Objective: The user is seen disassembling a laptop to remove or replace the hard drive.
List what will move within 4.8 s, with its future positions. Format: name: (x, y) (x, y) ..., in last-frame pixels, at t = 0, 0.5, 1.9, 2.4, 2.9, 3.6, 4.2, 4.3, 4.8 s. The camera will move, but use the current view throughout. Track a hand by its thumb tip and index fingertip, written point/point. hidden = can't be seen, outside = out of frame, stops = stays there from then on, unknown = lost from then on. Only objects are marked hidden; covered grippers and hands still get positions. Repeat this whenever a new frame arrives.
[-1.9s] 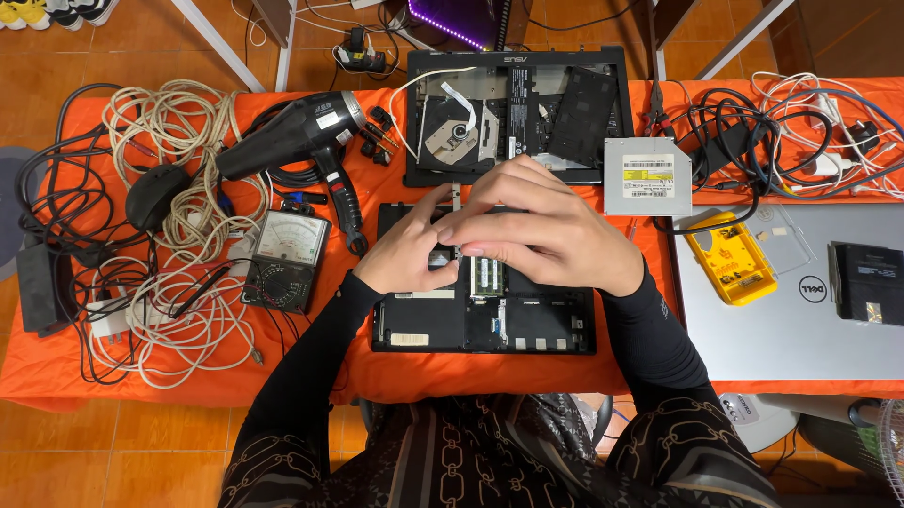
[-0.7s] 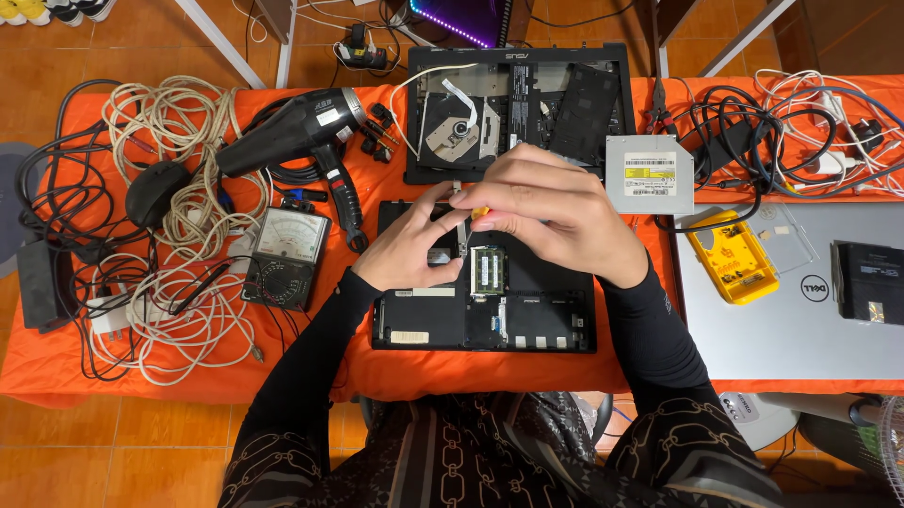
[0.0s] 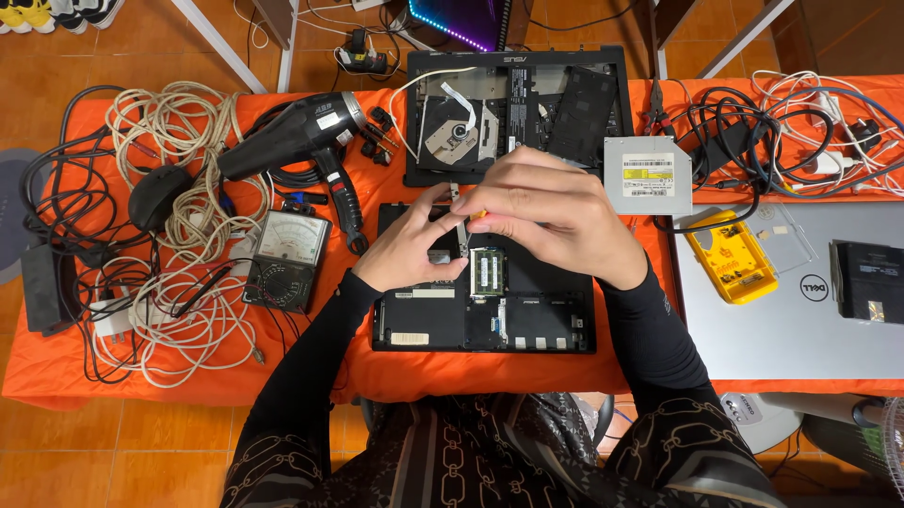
yellow and red screwdriver: (477, 216) (476, 213) (476, 190) (470, 189) (452, 206) stops
hard drive in silver caddy: (460, 223) (461, 226) (455, 197) (440, 213) (436, 221) (435, 224) stops
left hand: (464, 265)/(470, 212) (463, 264)/(471, 211) (454, 275)/(424, 166) (440, 232)/(427, 174) (424, 214)/(423, 177) (423, 208)/(426, 178) (423, 207)/(421, 178) (424, 210)/(421, 179) (429, 215)/(422, 182)
right hand: (475, 229)/(465, 202) (474, 224)/(462, 202) (443, 239)/(473, 183) (437, 248)/(454, 153) (444, 277)/(434, 165) (443, 276)/(435, 171) (445, 278)/(428, 175) stops

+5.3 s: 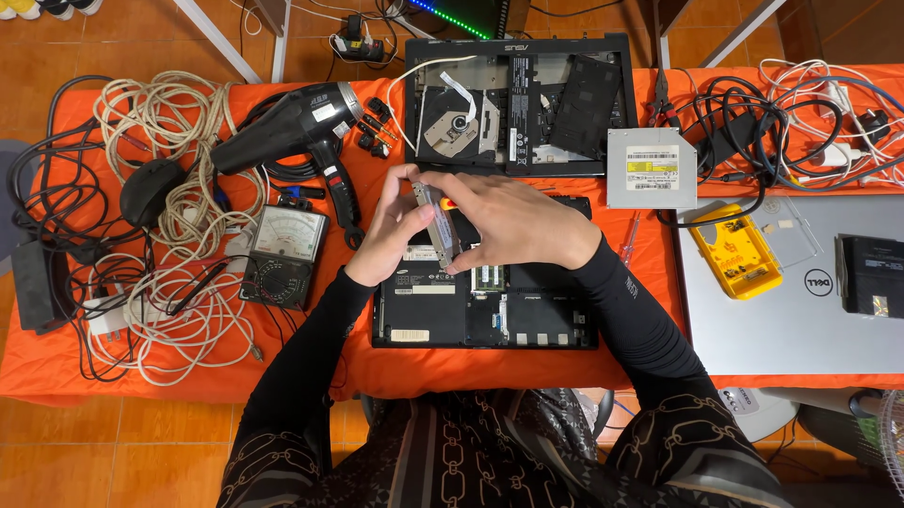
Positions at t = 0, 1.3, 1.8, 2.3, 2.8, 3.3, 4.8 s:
yellow and red screwdriver: (446, 203) (485, 172) (787, 94) outside (903, 365) (855, 327) (847, 297)
left hand: (428, 210)/(420, 173) (440, 215)/(421, 184) (439, 211)/(425, 185) (433, 208)/(423, 182) (423, 206)/(413, 183) (427, 209)/(413, 188) (437, 216)/(422, 195)
right hand: (452, 276)/(422, 175) (485, 203)/(468, 140) (772, 92)/(770, 87) outside/(888, 321) outside (892, 341)/(875, 339) (847, 282)/(844, 290)

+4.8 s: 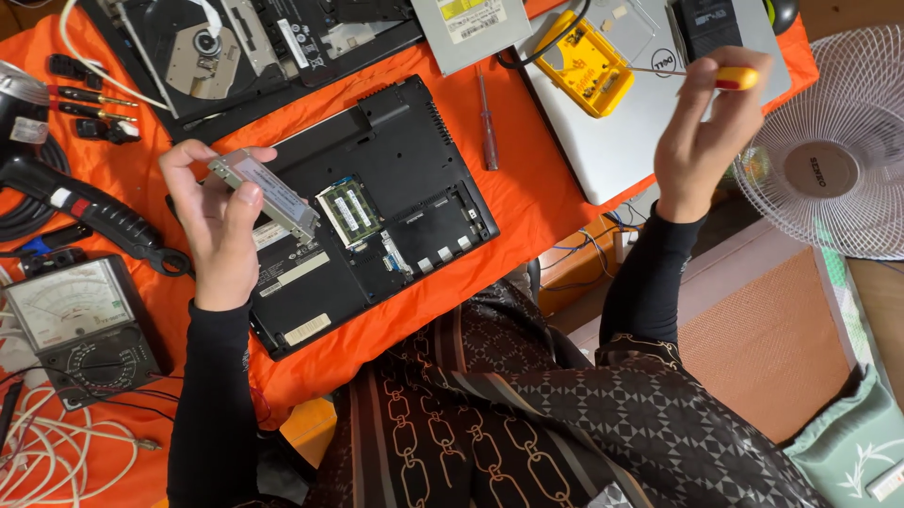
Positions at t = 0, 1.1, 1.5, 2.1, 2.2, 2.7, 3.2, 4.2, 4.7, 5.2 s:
yellow and red screwdriver: (706, 76) outside (335, 18) (273, 55) (271, 56) (273, 69) (282, 20) outside outside (271, 34)
hard drive in silver caddy: (268, 196) (273, 219) (289, 222) (285, 220) (286, 221) (300, 230) (299, 224) (272, 203) (273, 205) (269, 210)
left hand: (251, 186)/(213, 167) (259, 208)/(224, 181) (278, 209)/(241, 175) (276, 206)/(241, 176) (276, 208)/(243, 178) (283, 209)/(256, 199) (300, 214)/(259, 192) (277, 203)/(228, 166) (258, 201)/(226, 162) (266, 203)/(214, 171)
right hand: (705, 60)/(702, 69) outside outside (263, 17)/(296, 8) (258, 16)/(288, 6) (258, 21)/(291, 13) outside outside outside outside

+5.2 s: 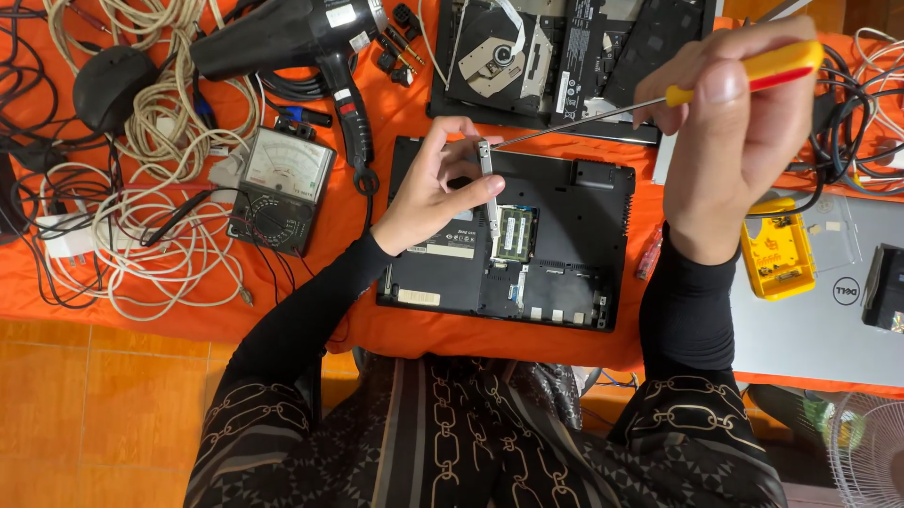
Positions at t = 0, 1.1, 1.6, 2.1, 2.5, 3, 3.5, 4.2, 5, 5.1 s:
yellow and red screwdriver: (670, 96) (640, 100) (640, 101) (608, 152) (596, 137) (604, 131) (578, 128) (583, 138) (592, 128) (591, 126)
right hand: (737, 76)/(718, 82) (682, 69)/(677, 86) (675, 76)/(673, 88) (586, 149)/(620, 141) (578, 150)/(621, 96) (604, 149)/(619, 102) (584, 137)/(591, 94) (577, 134)/(586, 94) (585, 134)/(592, 92) (592, 133)/(594, 85)

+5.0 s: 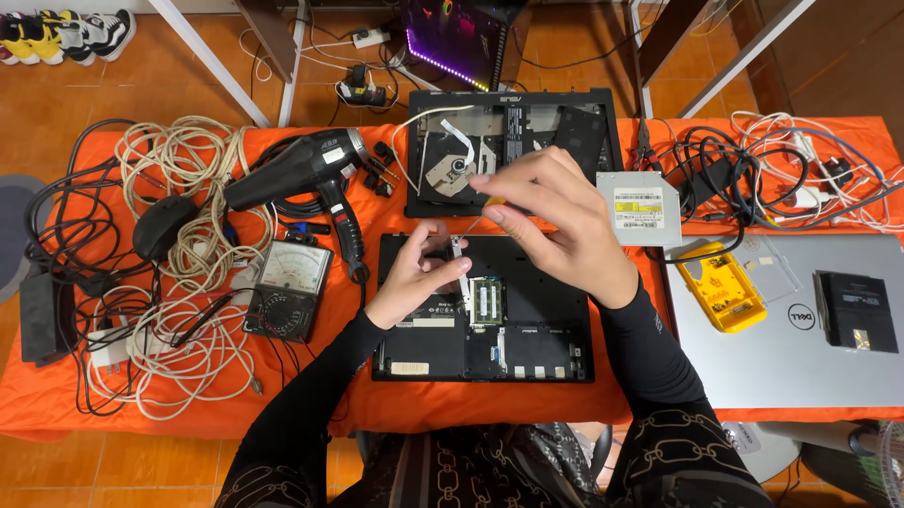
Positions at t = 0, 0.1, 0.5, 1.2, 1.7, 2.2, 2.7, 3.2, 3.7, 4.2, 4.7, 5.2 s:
yellow and red screwdriver: (492, 205) (489, 203) (490, 206) (490, 207) (492, 206) (491, 208) (490, 213) (485, 224) (482, 221) (484, 215) (484, 214) (489, 208)
right hand: (491, 210)/(482, 183) (495, 208)/(480, 178) (495, 205)/(483, 176) (487, 216)/(483, 183) (489, 214)/(482, 181) (491, 213)/(480, 185) (492, 219)/(479, 193) (481, 228)/(472, 204) (479, 227)/(468, 203) (485, 216)/(471, 194) (481, 221)/(475, 197) (484, 217)/(476, 190)

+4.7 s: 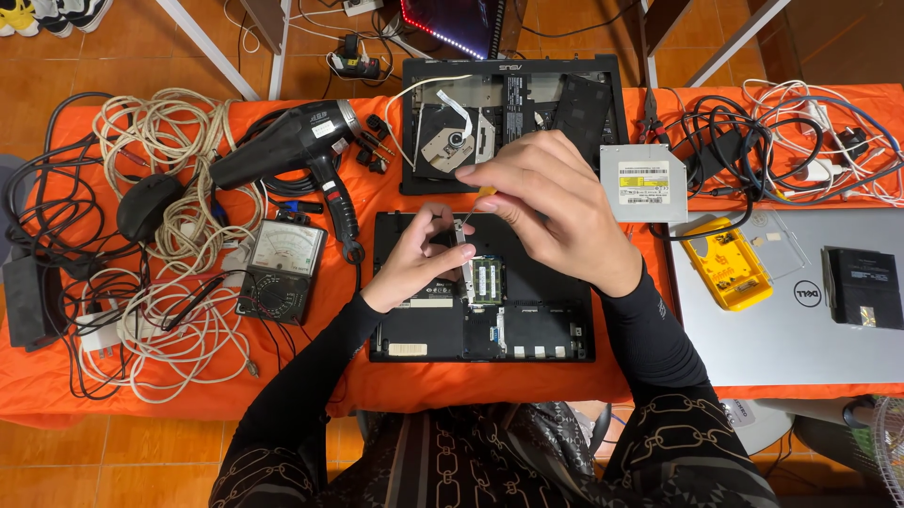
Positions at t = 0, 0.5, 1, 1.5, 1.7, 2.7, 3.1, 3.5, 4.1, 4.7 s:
yellow and red screwdriver: (483, 193) (489, 187) (494, 188) (494, 186) (493, 185) (514, 173) (442, 218) (444, 209) (449, 202) (448, 202)
hard drive in silver caddy: (465, 260) (463, 259) (465, 260) (464, 261) (464, 262) (446, 236) (428, 230) (434, 227) (437, 220) (436, 217)
left hand: (465, 250)/(453, 223) (466, 250)/(453, 223) (467, 251)/(453, 223) (468, 252)/(450, 224) (467, 250)/(450, 223) (446, 224)/(434, 199) (423, 210)/(422, 186) (426, 212)/(426, 178) (441, 234)/(428, 168) (443, 226)/(420, 161)
right hand: (480, 201)/(473, 175) (483, 197)/(474, 167) (484, 198)/(477, 164) (488, 197)/(484, 163) (491, 191)/(479, 158) (514, 172)/(506, 135) (445, 294)/(430, 174) (445, 282)/(430, 180) (452, 273)/(435, 169) (458, 264)/(432, 170)

